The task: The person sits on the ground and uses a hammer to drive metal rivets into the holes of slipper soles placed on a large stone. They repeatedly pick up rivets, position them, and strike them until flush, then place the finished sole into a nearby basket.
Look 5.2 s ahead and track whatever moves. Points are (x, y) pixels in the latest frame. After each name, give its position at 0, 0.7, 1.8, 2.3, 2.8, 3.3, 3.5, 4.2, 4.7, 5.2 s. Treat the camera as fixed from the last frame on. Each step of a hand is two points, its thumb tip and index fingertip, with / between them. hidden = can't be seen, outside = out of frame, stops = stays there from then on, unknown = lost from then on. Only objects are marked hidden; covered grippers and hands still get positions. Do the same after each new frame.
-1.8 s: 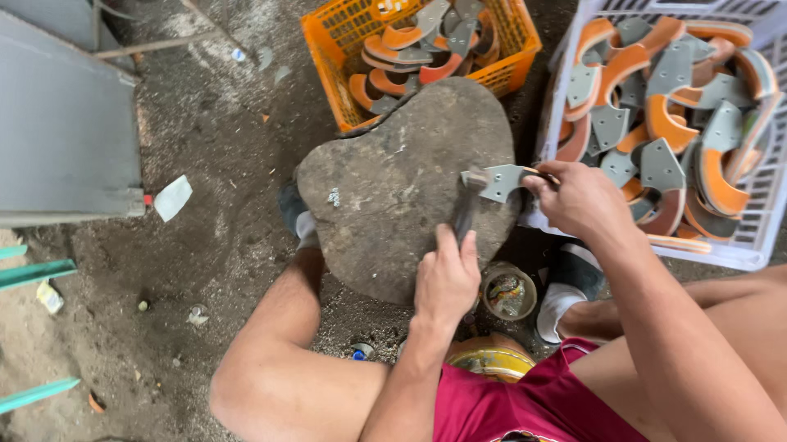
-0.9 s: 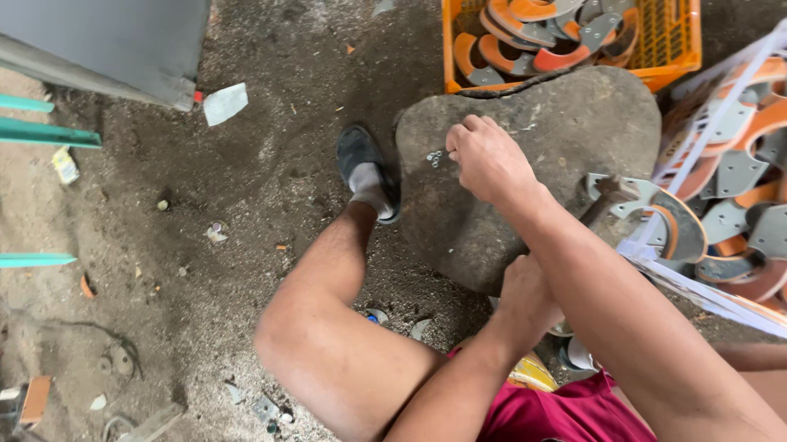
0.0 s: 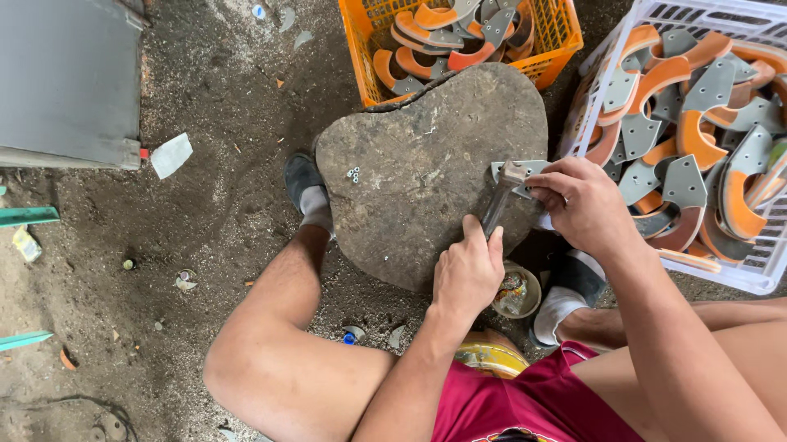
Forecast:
hammer: (498, 203) (500, 201) (516, 213) (509, 205) (523, 227) (502, 209) (516, 209) (530, 240) (506, 212) (505, 233)
curved metal-plated piece with dark grip: (539, 176) (539, 175) (551, 179) (554, 176) (562, 176) (549, 175) (552, 173) (560, 179) (553, 177) (566, 187)
left hand: (500, 230)/(476, 228) (499, 230)/(476, 229) (513, 254)/(495, 246) (510, 247)/(491, 241) (521, 266)/(504, 257) (502, 241)/(482, 236) (511, 243)/(491, 244) (525, 267)/(506, 255) (503, 242)/(483, 244) (510, 247)/(485, 239)
right hand: (540, 194)/(531, 184) (552, 186)/(545, 172) (553, 182)/(562, 166) (556, 182)/(567, 165) (557, 182)/(566, 164) (555, 183)/(565, 168) (558, 182)/(566, 167) (560, 186)/(565, 168) (559, 185)/(568, 172) (410, 157)/(402, 153)

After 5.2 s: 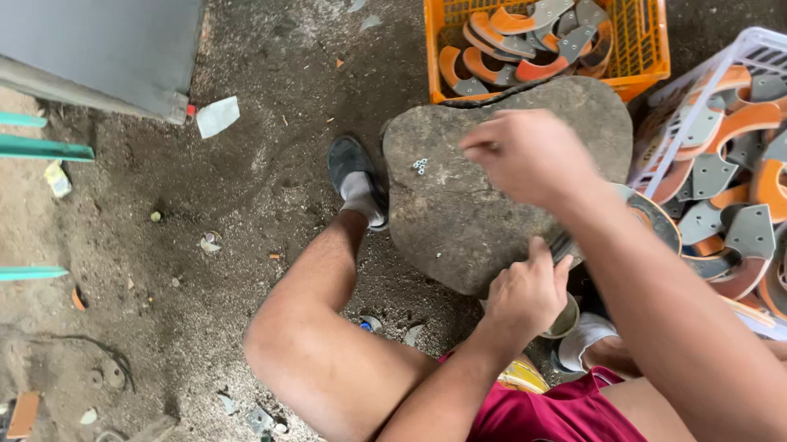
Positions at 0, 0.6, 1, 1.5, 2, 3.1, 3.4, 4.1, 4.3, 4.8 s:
hammer: (561, 247) (567, 227) (572, 233) (572, 230) (570, 233) (574, 218) (565, 216) (536, 209) (520, 217) (518, 214)
curved metal-plated piece with dark grip: (644, 209) (644, 209) (644, 209) (644, 209) (618, 198) (600, 211) (601, 213) (589, 213) (617, 202) (458, 59)
left hand: (566, 262)/(536, 250) (557, 257)/(528, 242) (560, 260)/(535, 255) (562, 260)/(534, 255) (562, 262)/(534, 255) (567, 261)/(549, 247) (566, 238)/(545, 227) (540, 243)/(521, 243) (526, 242)/(511, 248) (523, 240)/(508, 249)
right hand: (483, 155)/(473, 150) (526, 155)/(523, 145) (583, 185)/(575, 177) (577, 187)/(576, 178) (612, 204)/(641, 189) (610, 213)/(631, 212) (609, 214)/(636, 210) (609, 218)/(630, 218) (647, 200)/(652, 201) (725, 108)/(749, 113)

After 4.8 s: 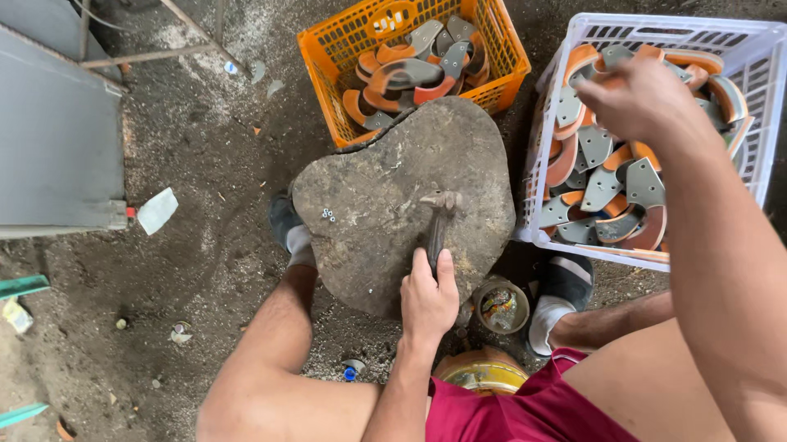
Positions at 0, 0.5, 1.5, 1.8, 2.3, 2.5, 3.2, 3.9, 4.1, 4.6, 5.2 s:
hammer: (438, 228) (437, 227) (468, 234) (471, 234) (483, 218) (489, 222) (466, 247) (469, 233) (471, 231) (472, 233) (500, 219)
curved metal-plated piece with reddish-brown grip: (651, 203) (643, 183) (515, 212) (515, 207) (498, 210) (498, 210) (498, 210) (503, 203) (504, 202) (518, 202) (526, 193)
left hand: (446, 252)/(440, 261) (447, 249)/(439, 258) (470, 258)/(455, 264) (473, 259)/(455, 263) (485, 272)/(469, 264) (498, 287)/(483, 267) (474, 257)/(457, 259) (471, 258)/(453, 262) (472, 258)/(453, 260) (476, 258)/(458, 261) (499, 249)/(477, 251)
right hand: (583, 91)/(608, 88) (624, 202)/(671, 176) (513, 219)/(509, 192) (516, 217)/(509, 191) (343, 213)/(336, 205) (330, 214)/(325, 208) (420, 190)/(418, 184) (510, 198)/(504, 192) (511, 198)/(504, 192) (525, 200)/(533, 195) (527, 201)/(532, 195)

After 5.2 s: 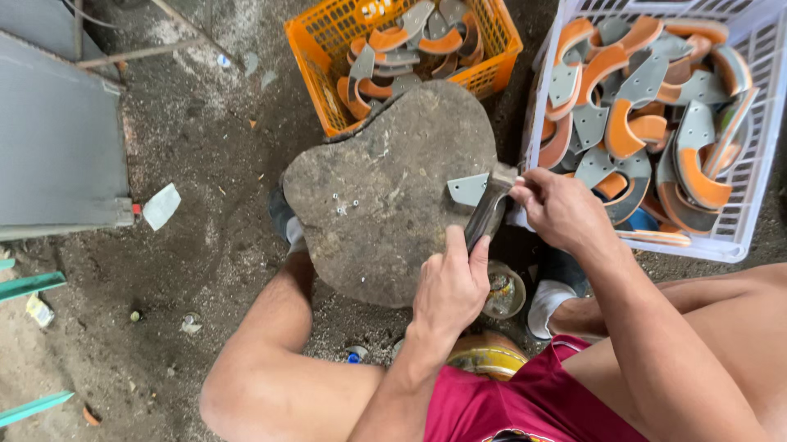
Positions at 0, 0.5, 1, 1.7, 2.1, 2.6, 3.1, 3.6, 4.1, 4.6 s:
hammer: (486, 211) (470, 212) (480, 228) (427, 230) (426, 230) (455, 230) (459, 226) (474, 215) (455, 231) (456, 225)
curved metal-plated piece with reddish-brown grip: (512, 184) (507, 185) (515, 190) (506, 191) (506, 198) (506, 198) (506, 191) (517, 189) (507, 190) (496, 191)
left hand: (485, 241)/(463, 243) (474, 241)/(456, 243) (478, 259)/(463, 253) (438, 253)/(432, 261) (437, 257)/(433, 263) (456, 255)/(443, 262) (460, 250)/(447, 256) (478, 276)/(466, 261) (458, 249)/(442, 252) (458, 248)/(441, 254)
right hand: (514, 192)/(520, 186) (512, 194)/(521, 190) (514, 195)/(519, 186) (524, 209)/(532, 195) (524, 211)/(528, 200) (516, 199)/(526, 191) (518, 188)/(531, 180) (356, 212)/(352, 205) (432, 206)/(430, 198) (506, 203)/(495, 198)

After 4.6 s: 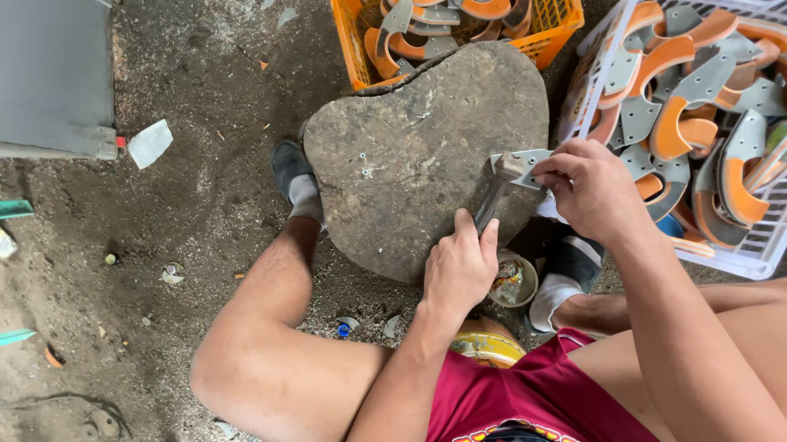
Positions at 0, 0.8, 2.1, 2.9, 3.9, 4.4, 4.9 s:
curved metal-plated piece with reddish-brown grip: (541, 165) (553, 162) (549, 164) (557, 167) (558, 178) stops
left hand: (493, 221)/(470, 226) (492, 220)/(469, 225) (505, 226)/(487, 228) (503, 228)/(482, 232) (499, 230)/(475, 236) (491, 233)/(468, 240) (492, 236)/(468, 241)
right hand: (550, 180)/(539, 172) (567, 159)/(582, 135) (558, 170)/(559, 158) (564, 170)/(570, 155) (435, 138)/(429, 134) (503, 158)/(497, 148) (502, 160)/(496, 152)

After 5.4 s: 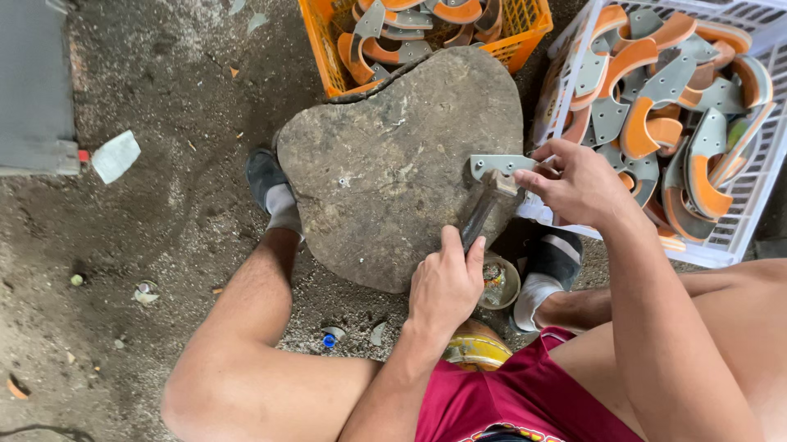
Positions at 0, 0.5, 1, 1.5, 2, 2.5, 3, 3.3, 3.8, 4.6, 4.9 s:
hammer: (483, 209) (492, 227) (479, 216) (481, 201) (455, 209) (449, 198) (451, 199) (451, 200) (476, 201) (477, 207) (487, 190)
curved metal-plated piece with reddish-brown grip: (529, 168) (533, 175) (523, 178) (522, 174) (542, 85) (441, 4) stops
curved metal-plated piece with orange grip: (646, 99) (646, 99) (646, 99) (646, 99) (646, 99) (646, 99) (698, 88) (588, 135) (517, 179) (511, 182) (511, 182)
left hand: (481, 239)/(459, 247) (495, 264)/(481, 252) (492, 256)/(476, 250) (484, 225)/(461, 226) (463, 236)/(452, 247) (456, 225)/(450, 242) (458, 225)/(452, 237) (459, 227)/(452, 241) (475, 233)/(455, 237) (478, 237)/(454, 241) (485, 255)/(473, 251)
right hand: (516, 179)/(538, 171) (526, 177)/(543, 177) (524, 178)/(541, 177) (525, 180)/(542, 179) (587, 68)/(565, 94) (607, 171)/(593, 143) (697, 140)/(712, 78) (588, 169)/(583, 113) (503, 208)/(499, 129) (495, 153)/(494, 136) (354, 182)/(346, 174)

